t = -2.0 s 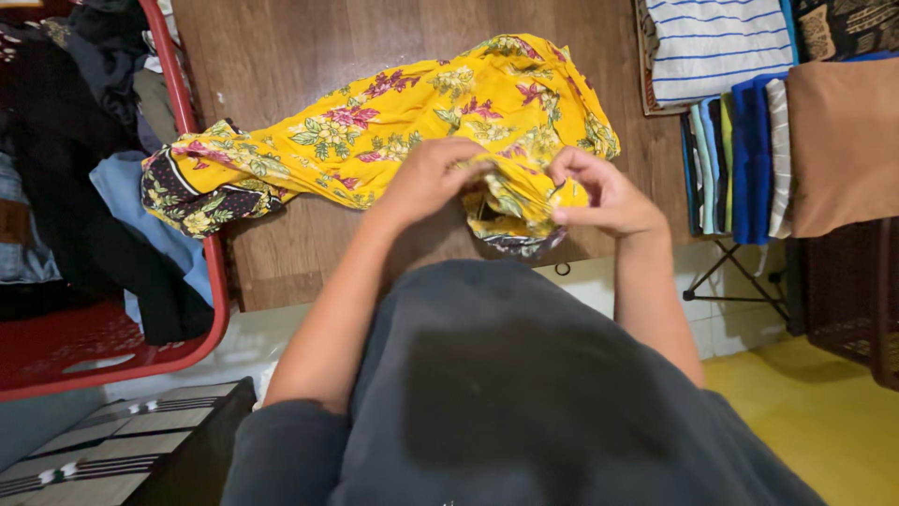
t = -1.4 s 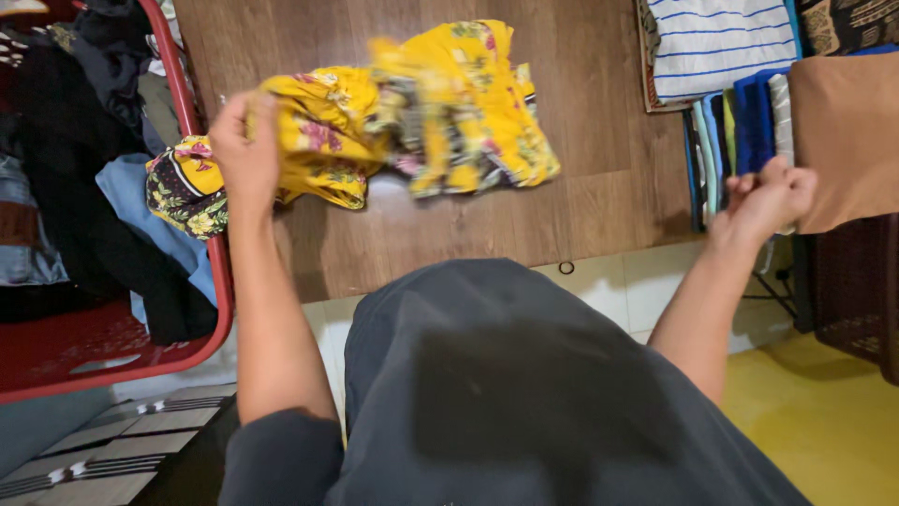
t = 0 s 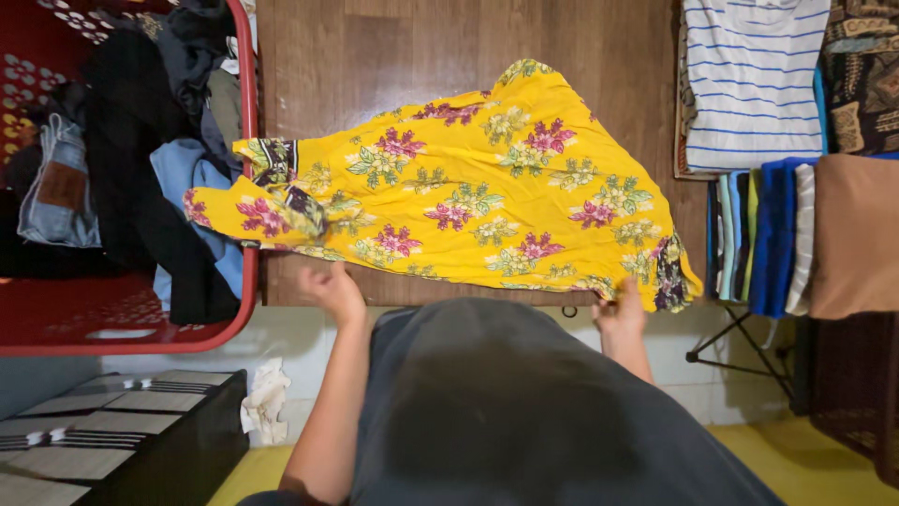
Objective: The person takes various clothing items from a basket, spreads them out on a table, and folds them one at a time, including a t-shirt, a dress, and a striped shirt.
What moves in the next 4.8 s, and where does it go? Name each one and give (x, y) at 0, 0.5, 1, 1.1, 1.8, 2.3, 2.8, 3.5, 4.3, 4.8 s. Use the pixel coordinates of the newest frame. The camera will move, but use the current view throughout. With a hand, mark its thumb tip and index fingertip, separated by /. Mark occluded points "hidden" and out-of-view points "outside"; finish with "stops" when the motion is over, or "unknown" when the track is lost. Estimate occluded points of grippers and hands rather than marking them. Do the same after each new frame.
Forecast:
yellow floral dress: (471, 197) (462, 200) (459, 131) (454, 71) (532, 72) (533, 118) (533, 132) (542, 133) (528, 130) (513, 125)
left hand: (337, 253)/(287, 257) (322, 236)/(331, 212) (326, 105)/(355, 93) (307, 24)/(334, 12) (348, 132)/(378, 119) (328, 180)/(344, 166) (324, 262)/(328, 252) (308, 219)/(320, 235) (311, 254)/(303, 233) (297, 244)/(286, 235)
right hand: (641, 273)/(627, 266) (599, 258)/(596, 243) (641, 133)/(627, 116) (647, 37)/(640, 21) (718, 144)/(712, 125) (704, 212)/(710, 204) (697, 219)/(710, 221) (346, 93)/(353, 92) (435, 65)/(435, 60) (336, 51)/(332, 48)

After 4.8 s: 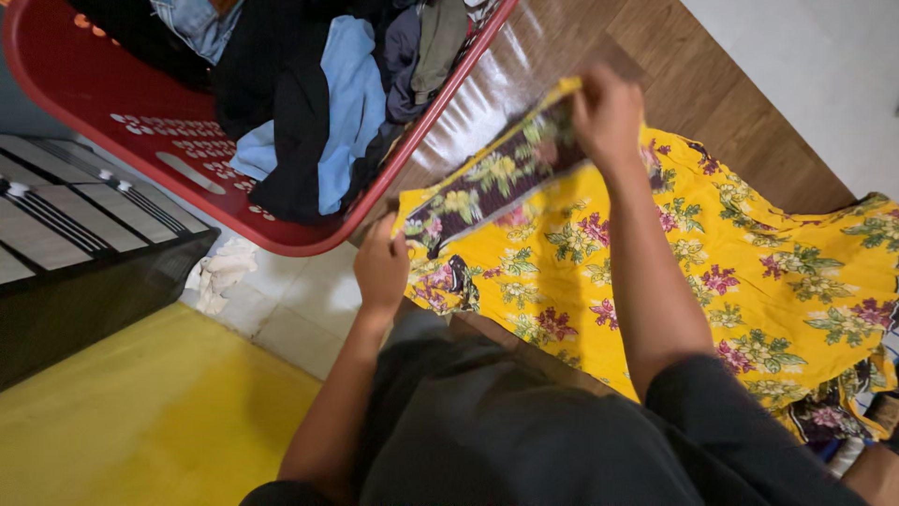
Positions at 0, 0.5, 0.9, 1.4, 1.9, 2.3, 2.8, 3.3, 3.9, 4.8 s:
yellow floral dress: (660, 267) (641, 253) (635, 257) (601, 252) (611, 269) (611, 230) stops
folded clothes stack with tan t-shirt on top: (864, 471) (864, 471) (864, 471) (864, 471) (864, 471) (864, 471) outside outside outside outside
left hand: (401, 231)/(396, 214) (432, 262)/(436, 236) (446, 230)/(440, 212) (496, 247)/(481, 182) (575, 365)/(603, 335) (691, 463)/(676, 452) (681, 482)/(681, 483) (628, 462)/(629, 462) (610, 476)/(607, 486) outside
right hand: (582, 90)/(581, 84) (485, 130)/(492, 91) (541, 122)/(561, 85) (666, 366)/(698, 359) (678, 435)/(682, 429) outside outside/(665, 497) outside/(681, 505) outside outside

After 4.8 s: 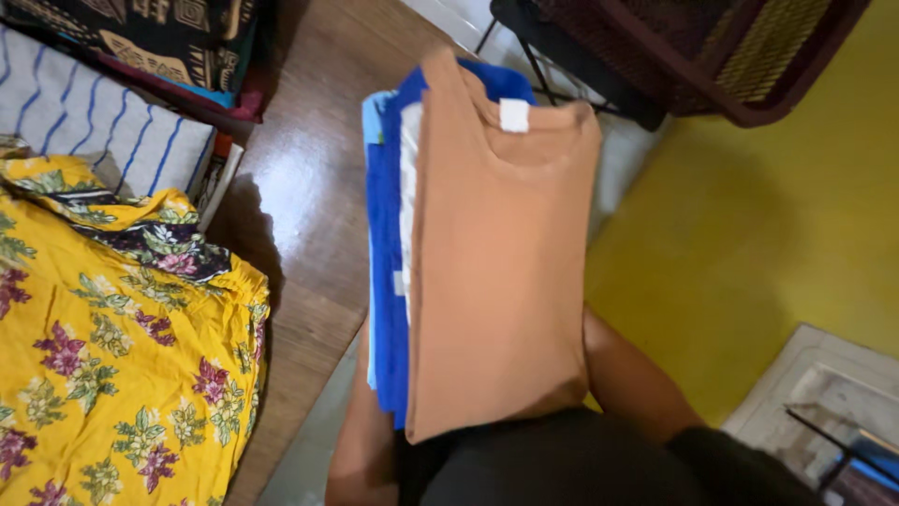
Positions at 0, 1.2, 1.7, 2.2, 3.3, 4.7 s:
folded clothes stack with tan t-shirt on top: (485, 253) (607, 131) (581, 78) (552, 59) outside outside
folded clothes stack with white striped shirt on top: (98, 119) (98, 119) (98, 119) (98, 119) (98, 119) (302, 235)
left hand: (383, 279)/(425, 266) (486, 116)/(521, 130) (488, 56)/(513, 81) (485, 74)/(468, 85) (171, 263)/(194, 255) (236, 328)/(259, 310)
right hand: (539, 257)/(513, 257) (626, 146)/(596, 141) (605, 78)/(579, 78) (620, 73)/(586, 75) (324, 249)/(320, 245) (362, 260)/(368, 250)

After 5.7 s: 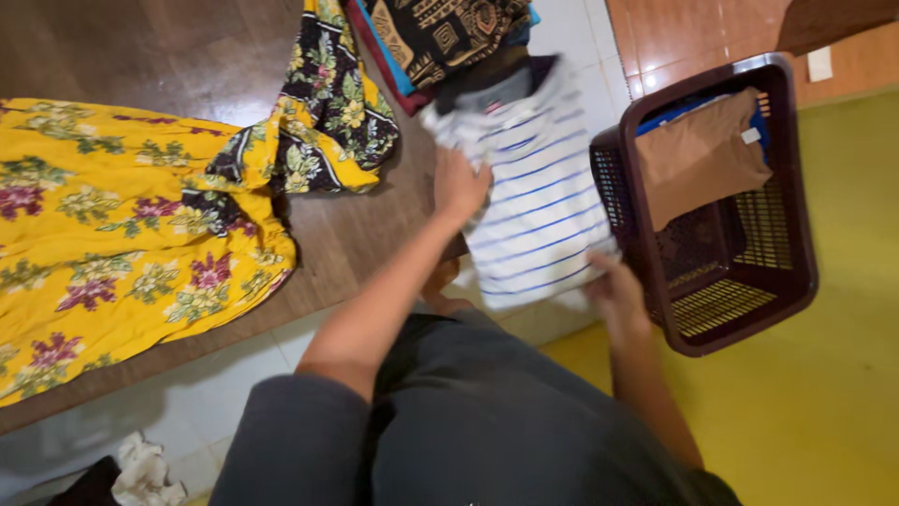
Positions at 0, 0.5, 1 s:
folded clothes stack with white striped shirt on top: (527, 190) (529, 177) (541, 204)
left hand: (489, 164)/(469, 141) (532, 222)/(532, 179) (507, 257)/(501, 212)
right hand: (589, 268)/(589, 252) (480, 260)/(468, 249) (502, 284)/(509, 281)

